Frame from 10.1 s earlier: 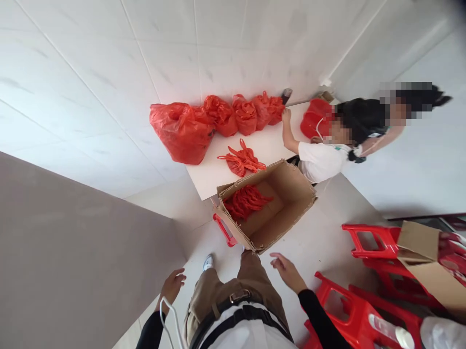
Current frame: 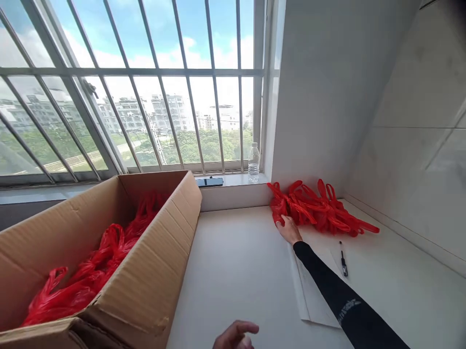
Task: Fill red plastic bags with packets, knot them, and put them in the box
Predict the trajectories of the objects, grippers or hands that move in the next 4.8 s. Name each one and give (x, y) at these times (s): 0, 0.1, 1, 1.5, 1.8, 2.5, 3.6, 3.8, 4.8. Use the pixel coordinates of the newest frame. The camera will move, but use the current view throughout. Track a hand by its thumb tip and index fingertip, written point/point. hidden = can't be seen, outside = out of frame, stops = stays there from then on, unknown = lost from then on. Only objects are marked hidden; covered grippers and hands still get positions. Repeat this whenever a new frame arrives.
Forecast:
red plastic bag with packets: (279, 211) (275, 219) (261, 286) (260, 270) (248, 268) (254, 268) (267, 269) (259, 268) (259, 277)
right hand: (273, 217)/(276, 214) (270, 224)/(272, 220) (267, 271)/(265, 267) (271, 266)/(274, 265) (285, 254)/(286, 256) (291, 264)/(294, 254) (260, 282)/(258, 275) (264, 270)/(263, 265) (264, 268)/(261, 263)

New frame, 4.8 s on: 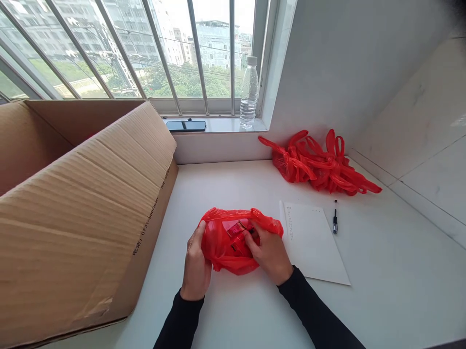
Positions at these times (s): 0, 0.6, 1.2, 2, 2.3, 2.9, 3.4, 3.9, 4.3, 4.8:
red plastic bag with packets: (237, 239) (237, 242) (240, 241) (243, 240) stops
left hand: (206, 221)/(215, 213) (205, 223)/(214, 210) (211, 222)/(222, 212) (210, 222)/(223, 213) (213, 223)/(224, 216) (211, 222)/(222, 214) (218, 225)/(220, 213) (216, 223)/(229, 219) (212, 222)/(226, 213) (218, 223)/(227, 222)
right hand: (245, 230)/(242, 223) (245, 233)/(242, 231) (249, 230)/(244, 225) (254, 230)/(247, 224) (254, 233)/(247, 228) (253, 234)/(249, 229) (253, 231)/(247, 226) (252, 226)/(254, 228) (255, 226)/(253, 226) (239, 251)/(239, 235)

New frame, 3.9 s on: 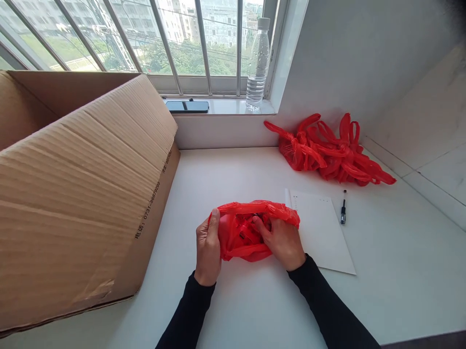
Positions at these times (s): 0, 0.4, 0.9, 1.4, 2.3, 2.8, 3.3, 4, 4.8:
red plastic bag with packets: (250, 229) (250, 229) (249, 229) (251, 230) (257, 239) (258, 246) (252, 266) (257, 264) (265, 276)
left hand: (219, 210)/(232, 206) (215, 209)/(229, 200) (221, 210)/(230, 210) (218, 208)/(229, 213) (225, 211)/(233, 214) (227, 212)/(236, 215) (217, 237)/(224, 240) (215, 239)/(226, 234) (220, 260)/(218, 280)
right hand: (256, 215)/(257, 217) (259, 214)/(257, 214) (242, 238)/(242, 222) (252, 228)/(248, 227) (262, 228)/(258, 226) (269, 261)/(254, 247) (267, 296)/(259, 289) (273, 292)/(268, 267) (288, 299)/(278, 277)

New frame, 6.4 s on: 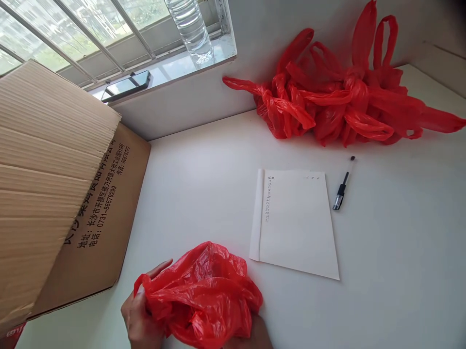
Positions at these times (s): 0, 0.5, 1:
red plastic bag with packets: (202, 295) (204, 295) (201, 309)
left hand: (147, 288)/(166, 267) (144, 287)/(168, 269) (144, 285)/(163, 296)
right hand: (213, 339)/(201, 321) (214, 337)/(207, 326) outside

